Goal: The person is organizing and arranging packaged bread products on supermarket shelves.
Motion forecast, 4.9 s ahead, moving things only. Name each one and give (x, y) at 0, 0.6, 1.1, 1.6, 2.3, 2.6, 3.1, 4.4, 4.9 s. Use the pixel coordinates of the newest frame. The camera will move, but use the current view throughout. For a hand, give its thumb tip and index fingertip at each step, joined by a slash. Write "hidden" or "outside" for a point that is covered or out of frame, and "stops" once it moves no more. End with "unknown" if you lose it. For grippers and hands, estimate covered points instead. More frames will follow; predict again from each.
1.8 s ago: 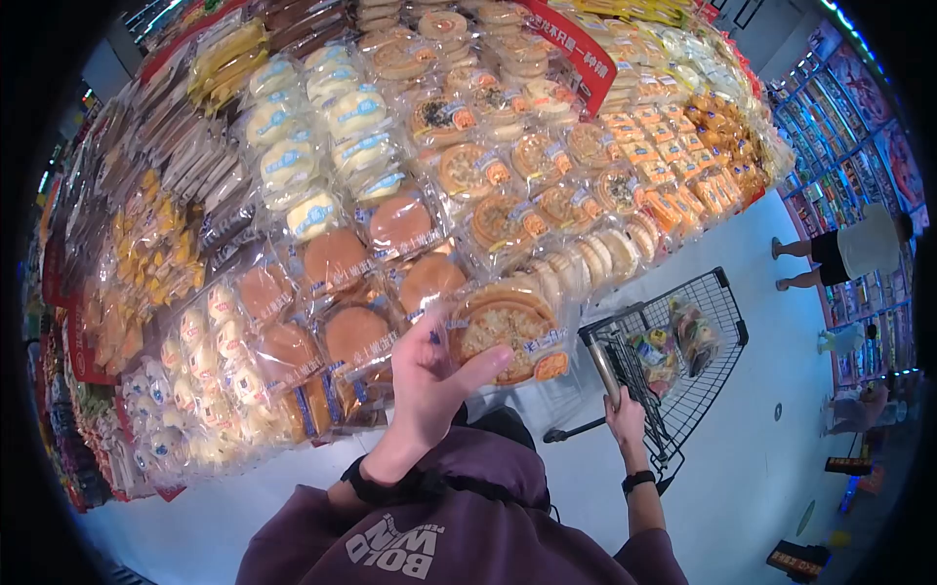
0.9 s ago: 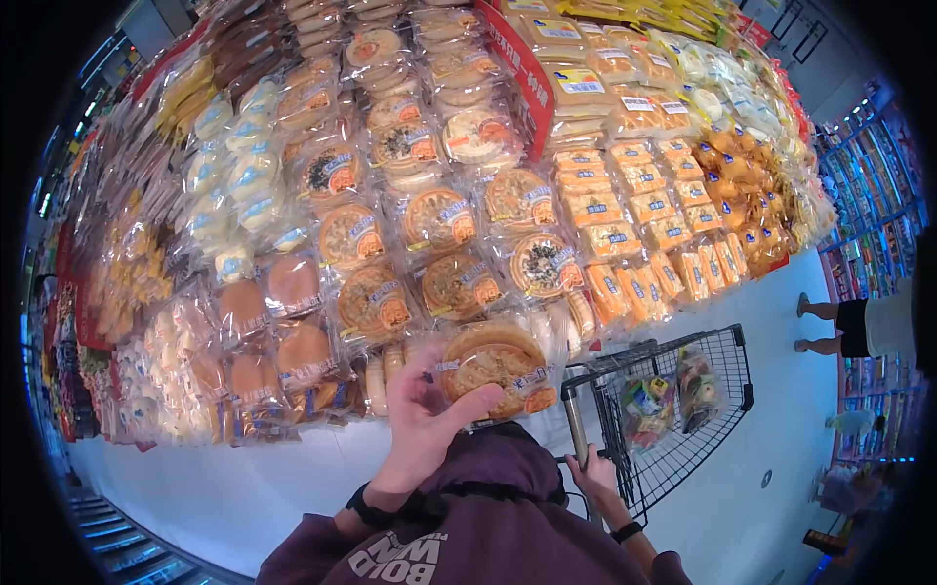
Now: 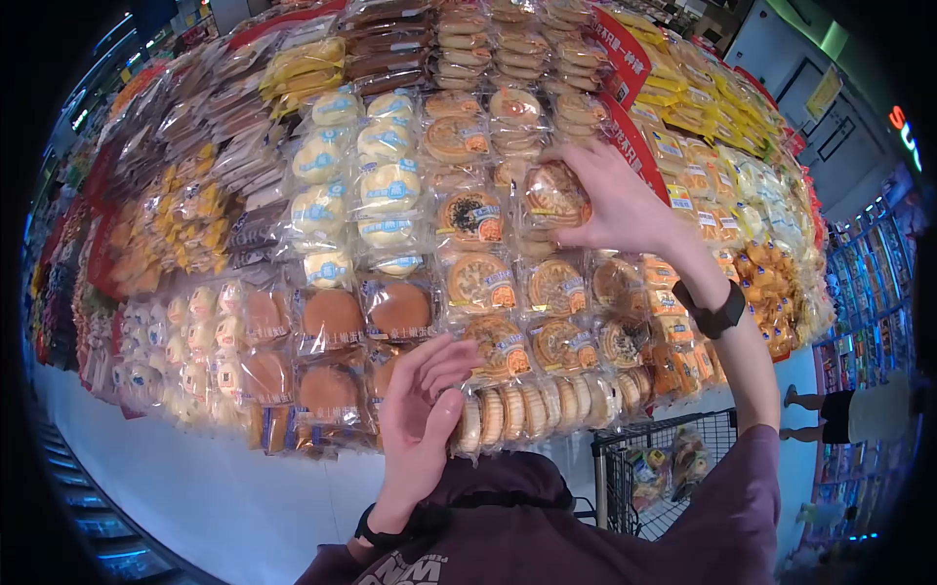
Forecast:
round pastry in clear wrapper: (555, 195) (518, 159) (517, 171) stops
left hand: (462, 392)/(446, 335) (430, 369)/(430, 340) (449, 375)/(454, 355) (469, 399)/(473, 379) (463, 425)/(474, 412) (442, 432)/(450, 417) (427, 432)/(435, 419) (281, 413)/(284, 400) (340, 444)/(343, 427)
right hand: (562, 227)/(550, 158) (518, 186)/(506, 139) (517, 187)/(505, 150) (475, 247)/(465, 201) (457, 160)/(447, 132) (454, 160)/(448, 128) (462, 241)/(455, 208) (365, 151)/(354, 137) (365, 146)/(362, 123)

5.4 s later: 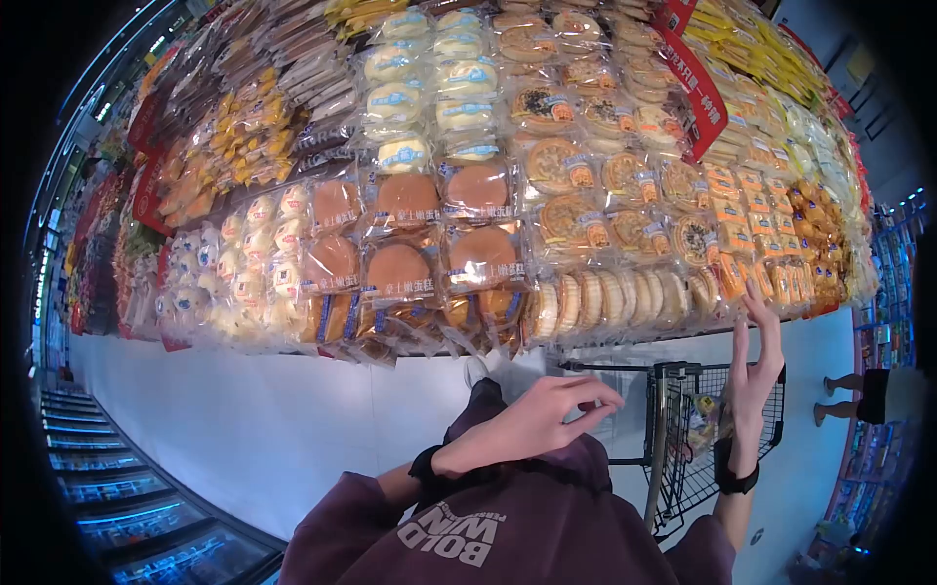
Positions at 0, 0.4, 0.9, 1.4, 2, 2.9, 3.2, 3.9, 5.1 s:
black wire shopping cart: (710, 434) (722, 433) (723, 440) (741, 429) (762, 407) (794, 385) stops
left hand: (606, 414)/(618, 405) (677, 449)/(682, 439) (672, 449)/(658, 440) (699, 442)/(684, 433) (776, 349)/(791, 322) (772, 325)/(783, 280) (784, 317)/(798, 279) (786, 311)/(797, 274) (801, 309)/(793, 247)
right hand: (735, 324)/(739, 302) (648, 479)/(671, 454) (643, 487)/(654, 479) (670, 478)/(679, 468) (714, 452)/(722, 446) (795, 361)/(804, 353) (789, 309)/(801, 280) (785, 304)/(800, 270) (793, 268)/(794, 236)

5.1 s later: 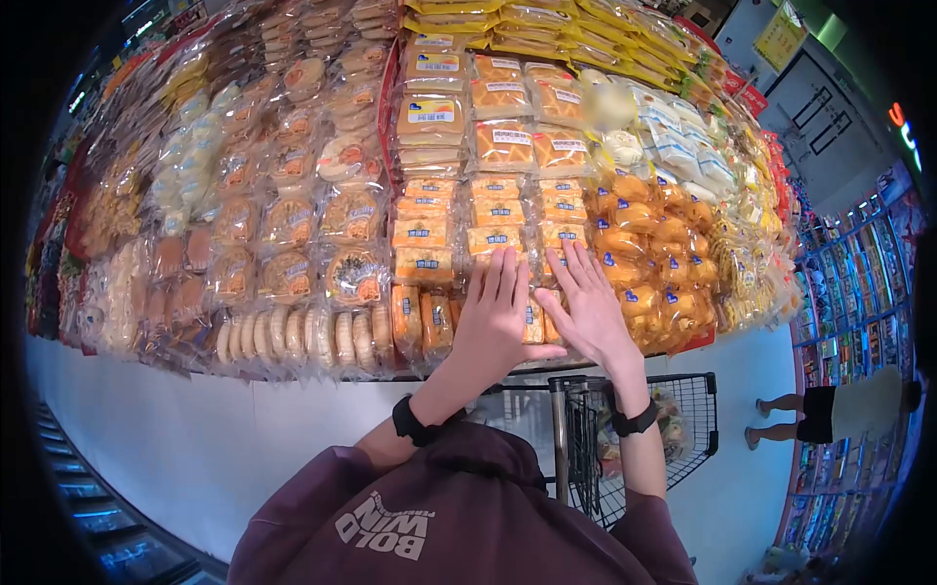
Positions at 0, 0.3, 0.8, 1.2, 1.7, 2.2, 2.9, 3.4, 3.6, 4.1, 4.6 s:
dark brown chocolate toast packet: hidden hidden hidden hidden (683, 444) (685, 445) (687, 445) (672, 445) (669, 444) (677, 456) (708, 440)
black wire shopping cart: (641, 439) (641, 439) (629, 431) (622, 430) (646, 443) (650, 442) (661, 432) (654, 428) (649, 429) (643, 436) (644, 447)
left hand: (560, 353)/(525, 266) (558, 391)/(549, 306) (468, 431)/(473, 427) (540, 460)/(537, 458) (584, 437)/(573, 424) (585, 420)/(582, 416) (590, 415)/(590, 414) (590, 414)/(591, 413) (590, 415)/(590, 413) (593, 415)/(590, 413) (616, 426)/(609, 424)
right hand: (541, 295)/(558, 249) (590, 340)/(607, 296) (546, 465)/(566, 455) (550, 450)/(559, 456) (556, 460)/(569, 447) (629, 452)/(637, 461) (676, 447)/(673, 449) (656, 459)/(672, 443) (652, 456)/(666, 443) (672, 458)/(674, 460) (708, 440)/(703, 435)

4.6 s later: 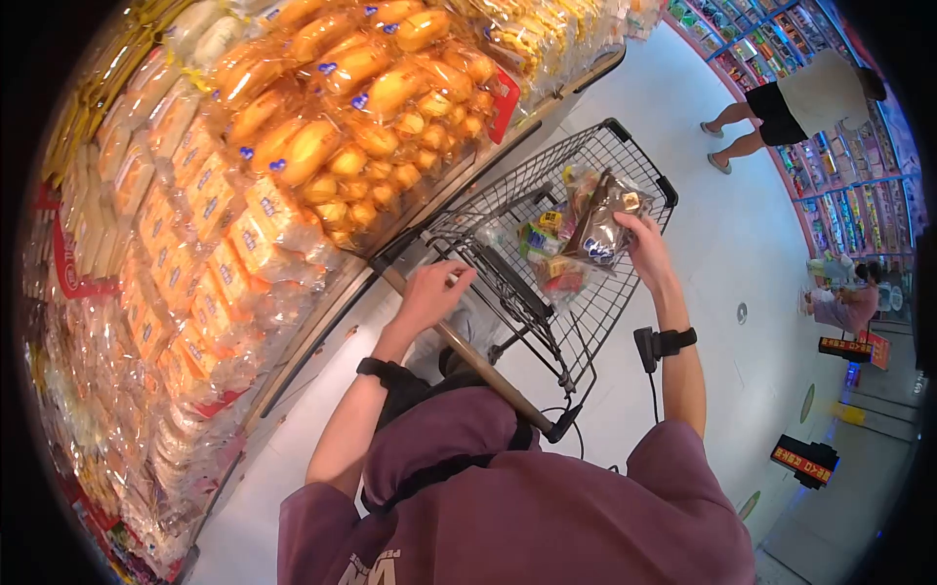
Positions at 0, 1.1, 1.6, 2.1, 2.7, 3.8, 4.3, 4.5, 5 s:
dark brown chocolate toast packet: (608, 219) (136, 520) (143, 565) (150, 546) (157, 568) hidden hidden hidden hidden
black wire shopping cart: (553, 249) (553, 249) (553, 249) (553, 249) (546, 261) (492, 321) (428, 379) (395, 398) (329, 449)
left hand: (473, 275)/(469, 274) (163, 481)/(165, 462) (155, 507)/(152, 489) (181, 502)/(172, 481) (189, 515)/(185, 497) (171, 573)/(158, 544) (140, 546)/(140, 530) (132, 536)/(134, 524) (132, 542)/(120, 526)
right hand: (618, 214)/(612, 208) (161, 454)/(146, 412) (171, 510)/(144, 471) (183, 476)/(187, 462) (453, 357)/(468, 329) (447, 396)/(469, 393) (359, 423)/(373, 417) (333, 439)/(345, 432) (282, 465)/(294, 463)

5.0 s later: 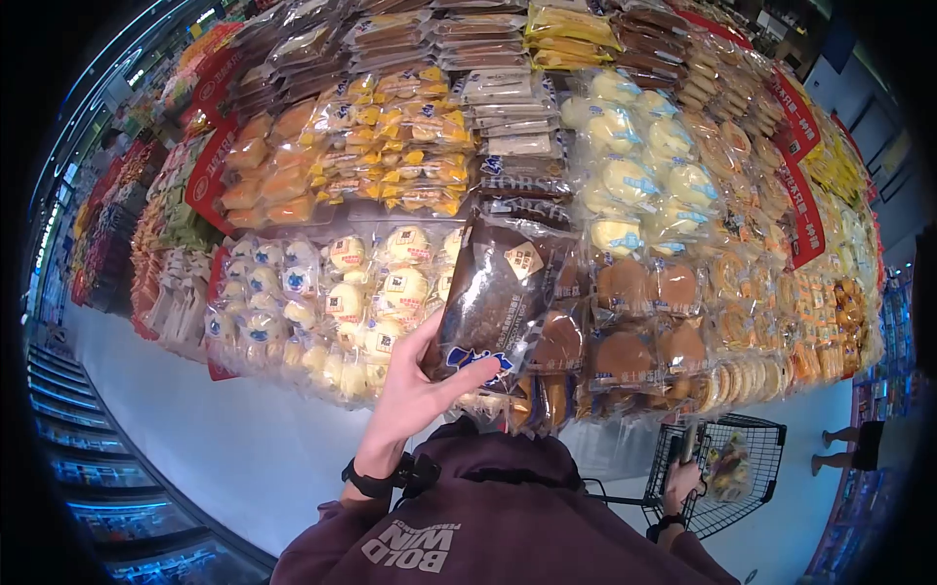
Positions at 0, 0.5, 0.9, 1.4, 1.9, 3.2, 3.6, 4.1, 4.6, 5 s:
dark brown chocolate toast packet: (501, 300) (409, 318) (387, 349) (429, 392) (416, 385) (514, 398) (530, 377) (568, 351) (548, 335) (532, 339)
black wire shopping cart: (725, 468) (685, 479) (677, 484) (698, 476) stops
left hand: (494, 366)/(480, 307) (380, 333)/(380, 305) (368, 357)/(367, 329) (411, 394)/(416, 349) (404, 412)/(408, 368) (491, 368)/(502, 351) (477, 338)/(491, 325) (542, 391)/(526, 319) (542, 387)/(530, 342) (519, 381)/(505, 356)
right hand: (679, 458)/(685, 463) (637, 468)/(646, 468) (629, 463)/(643, 465) (589, 424)/(605, 399) (437, 411)/(456, 372) (559, 379)/(555, 357) (550, 420)/(593, 347) (595, 344)/(617, 310) (568, 370)/(592, 314) (564, 374)/(583, 320)

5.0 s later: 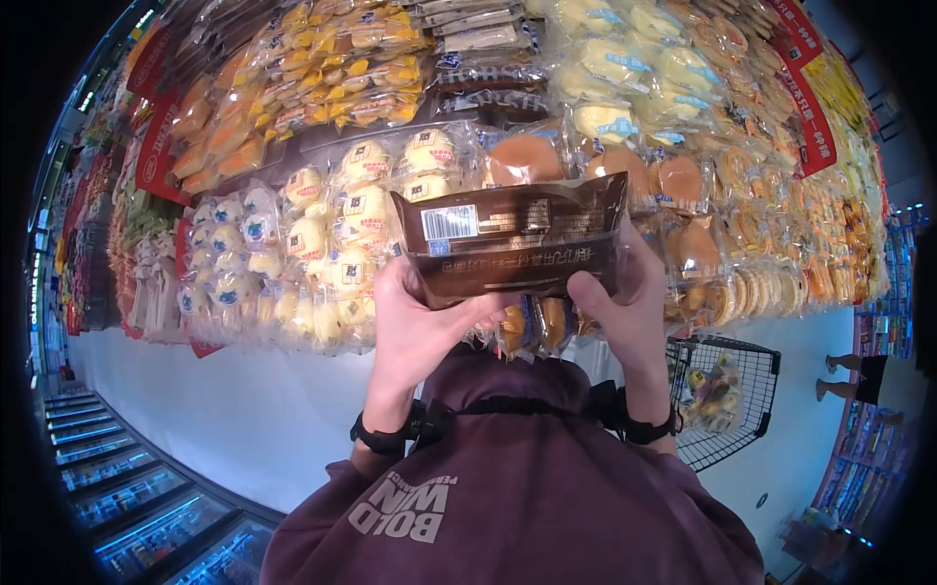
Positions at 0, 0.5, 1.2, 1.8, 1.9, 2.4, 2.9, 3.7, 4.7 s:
dark brown chocolate toast packet: (512, 241) (531, 262) (532, 300) (531, 258) (525, 258) (547, 263) (535, 256) (575, 244) (477, 264)
left hand: (502, 297)/(483, 268) (511, 301)/(490, 252) (501, 324)/(508, 301) (490, 273)/(483, 239) (486, 273)/(477, 242) (547, 297)/(521, 231) (554, 296)/(514, 234) (518, 278)/(467, 207) (465, 290)/(444, 244)
right hand: (559, 282)/(576, 212) (571, 300)/(592, 243) (617, 255)/(587, 226) (581, 271)/(589, 235) (575, 268)/(587, 236) (561, 262)/(555, 252) (553, 284)/(559, 250) (606, 306)/(670, 235) (522, 281)/(461, 211)

